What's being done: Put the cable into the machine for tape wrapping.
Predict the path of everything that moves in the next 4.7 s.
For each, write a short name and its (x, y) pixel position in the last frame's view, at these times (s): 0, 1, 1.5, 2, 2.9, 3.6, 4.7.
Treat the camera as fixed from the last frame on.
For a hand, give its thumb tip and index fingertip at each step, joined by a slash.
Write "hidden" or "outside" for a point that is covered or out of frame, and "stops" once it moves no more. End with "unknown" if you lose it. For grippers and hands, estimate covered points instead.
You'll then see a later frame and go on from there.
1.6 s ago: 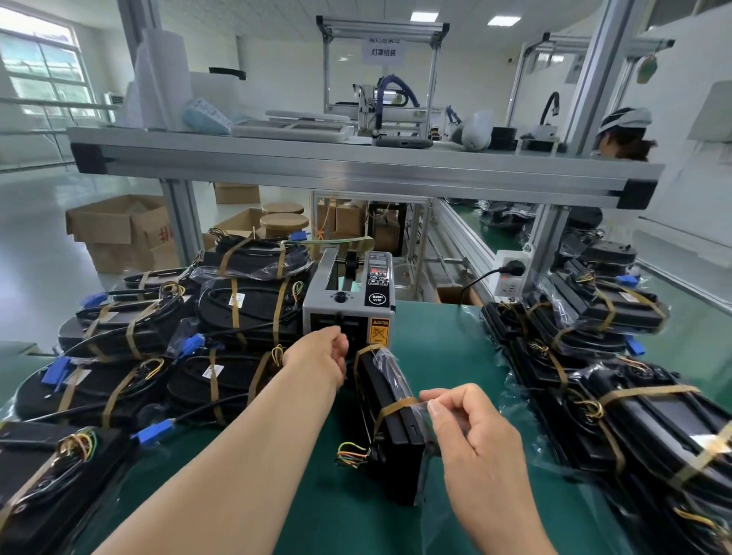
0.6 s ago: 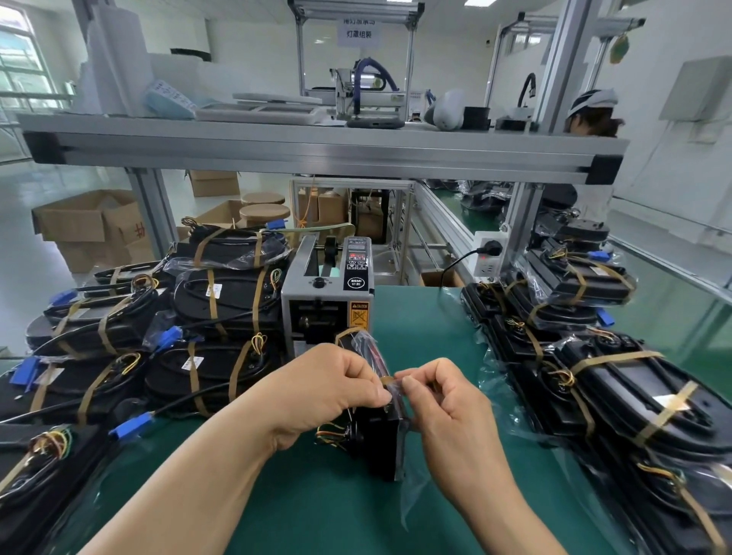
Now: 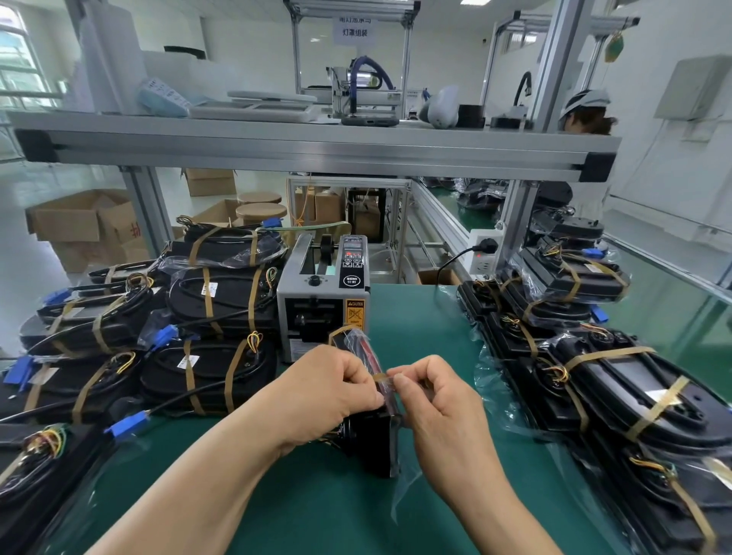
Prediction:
black lamp unit with cable and plastic wrap: (371, 412) (370, 407) (370, 406) (359, 400) (365, 399) stops
left hand: (386, 393)/(371, 404) (388, 411)/(365, 382) (385, 418)/(364, 409) (381, 416)/(358, 412) (312, 314)/(308, 317) (351, 331)/(347, 341) (356, 327)/(339, 324)
right hand: (397, 376)/(392, 391) (397, 374)/(395, 382) (321, 358)/(355, 337) (363, 328)/(373, 346) stops

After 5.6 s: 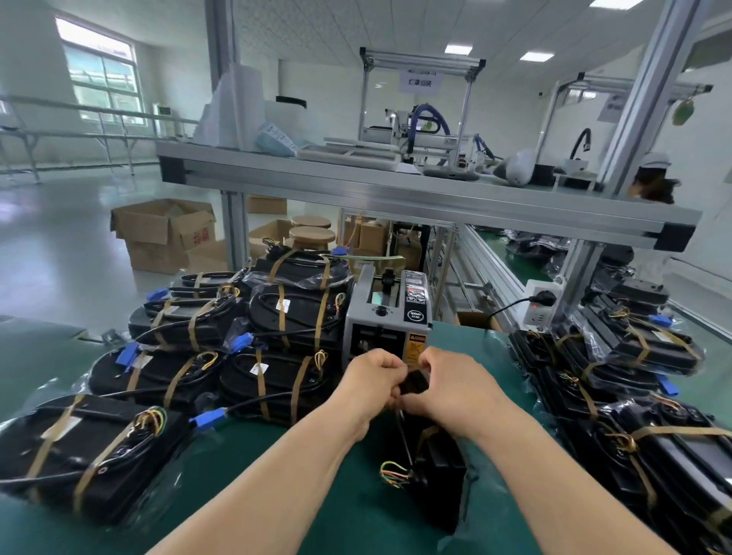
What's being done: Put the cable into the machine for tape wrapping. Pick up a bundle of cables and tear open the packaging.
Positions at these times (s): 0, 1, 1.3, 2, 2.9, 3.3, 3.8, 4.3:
black lamp unit with cable and plastic wrap: (432, 452) (89, 361) (108, 376) (119, 380) hidden hidden hidden hidden
black lamp unit with cable and plastic wrap: (684, 460) (684, 460) (684, 460) (684, 460) (684, 460) (653, 449) (671, 471) (577, 407)
left hand: (399, 369)/(407, 369) (46, 294)/(67, 326) (73, 328)/(81, 355) (69, 336)/(59, 347) (544, 429)/(552, 436) (680, 380)/(631, 368) (691, 403)/(644, 408) (599, 421)/(558, 398)
right hand: (390, 397)/(418, 373) (145, 348)/(186, 339) (153, 371)/(165, 374) (155, 361)/(208, 346) (639, 433)/(630, 405) outside outside (724, 436)/outside

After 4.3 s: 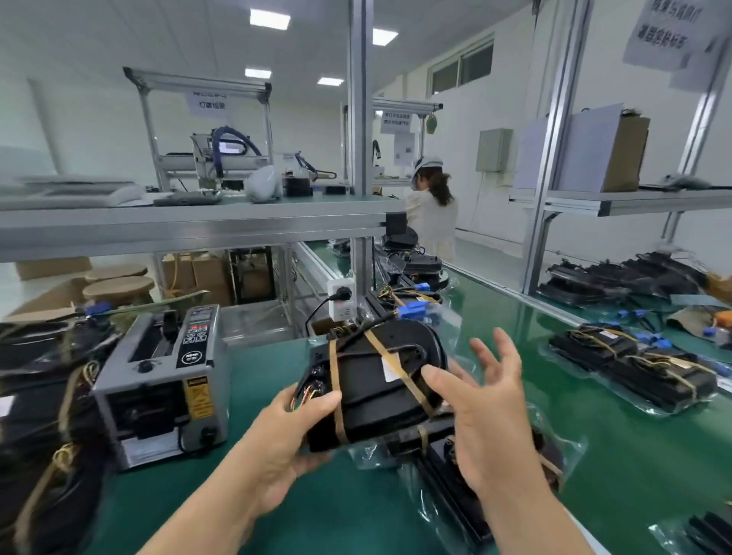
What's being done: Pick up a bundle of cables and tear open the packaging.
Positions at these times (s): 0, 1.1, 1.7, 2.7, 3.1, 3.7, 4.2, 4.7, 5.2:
black lamp unit with cable and plastic wrap: (372, 383) (122, 519) (191, 481) (199, 460) (183, 464) (187, 467) stops
left hand: (345, 400)/(331, 389) (165, 426)/(171, 417) (112, 350)/(127, 355) (145, 402)/(135, 409) (182, 393)/(169, 408) (197, 400)/(174, 416) (198, 403)/(176, 420) (186, 406)/(173, 395) (191, 397)/(182, 414)
right hand: (423, 374)/(486, 319) (162, 514)/(153, 438) (201, 490)/(209, 409) (197, 466)/(214, 393) (197, 481)/(196, 412) (194, 487)/(200, 412) (191, 489)/(198, 412) (188, 490)/(185, 417) (184, 489)/(182, 414)

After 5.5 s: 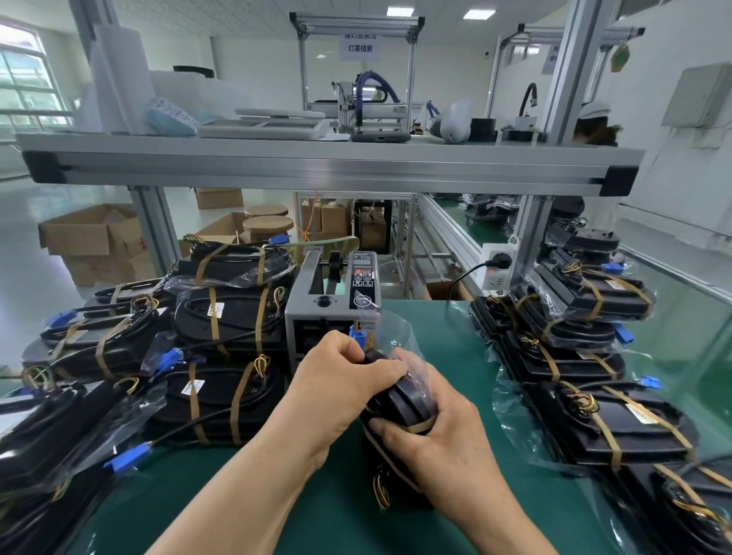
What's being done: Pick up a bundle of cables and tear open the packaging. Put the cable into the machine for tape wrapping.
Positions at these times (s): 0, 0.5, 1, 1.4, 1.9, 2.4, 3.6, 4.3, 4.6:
black lamp unit with cable and plastic wrap: (397, 426) (403, 428) (385, 443) (387, 450) (385, 443) (373, 428) (385, 434) stops
left hand: (399, 363)/(361, 362) (378, 411)/(383, 384) (374, 419)/(396, 380) (381, 427)/(410, 432) (371, 435)/(404, 444) (303, 351)/(311, 349) (391, 401)/(383, 413) (382, 407)/(371, 421) (382, 410)/(374, 418)
right hand: (376, 432)/(380, 357) (409, 446)/(417, 361) (421, 428)/(392, 408) (431, 433)/(395, 405) (412, 379)/(385, 389) (390, 458)/(397, 399) (419, 410)/(392, 400) (417, 417)/(388, 405) (416, 414)/(390, 399)

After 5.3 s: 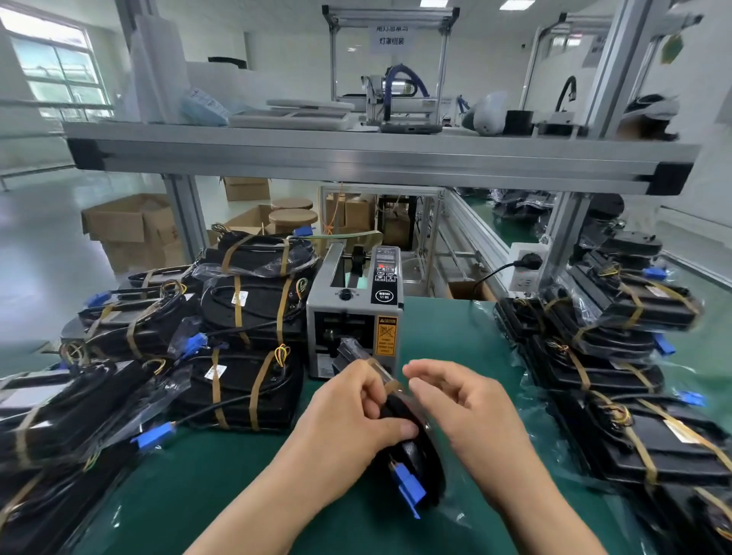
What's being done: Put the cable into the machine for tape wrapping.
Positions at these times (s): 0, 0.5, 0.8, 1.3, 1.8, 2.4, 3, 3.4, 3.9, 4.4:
black lamp unit with cable and plastic wrap: (395, 441) (396, 427) (394, 417) (407, 419) (411, 420) (407, 423) (406, 424) (405, 425) (407, 423) (401, 428)
left hand: (418, 426)/(385, 400) (416, 447)/(387, 434) (339, 349)/(334, 360) (338, 331)/(342, 335) (341, 327)/(335, 331) (366, 340)/(359, 352) (366, 341)/(364, 354) (364, 339)/(350, 335) (367, 339)/(360, 353) (348, 341)/(359, 356)
right hand: (408, 388)/(399, 378) (332, 365)/(351, 354) (363, 337)/(364, 349) (397, 337)/(397, 350) (394, 336)/(394, 352) (387, 337)/(391, 355) (384, 336)/(389, 352) (384, 336)/(388, 353) (386, 334)/(387, 351) (324, 388)/(367, 354)

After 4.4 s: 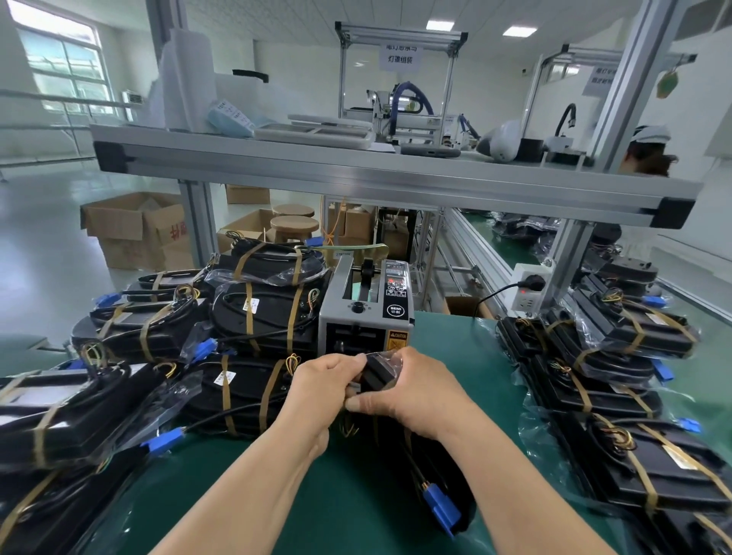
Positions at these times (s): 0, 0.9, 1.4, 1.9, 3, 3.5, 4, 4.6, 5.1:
black lamp unit with cable and plastic wrap: (412, 444) (435, 466) (463, 442) (457, 439) (433, 427) (430, 427) (425, 427) (422, 425) (434, 423)
left hand: (361, 355)/(372, 370) (431, 348)/(452, 370) (347, 356)/(354, 363) (354, 340)/(346, 344) (426, 365)/(423, 377) (420, 365)/(408, 382) (422, 357)/(394, 364) (410, 377)/(377, 370) (399, 357)/(419, 363)
right hand: (339, 401)/(378, 368) (447, 460)/(429, 385) (458, 438)/(469, 373) (442, 438)/(455, 380) (420, 439)/(415, 376) (415, 439)/(417, 373) (408, 444)/(402, 374) (415, 455)/(410, 384) (436, 467)/(436, 380)

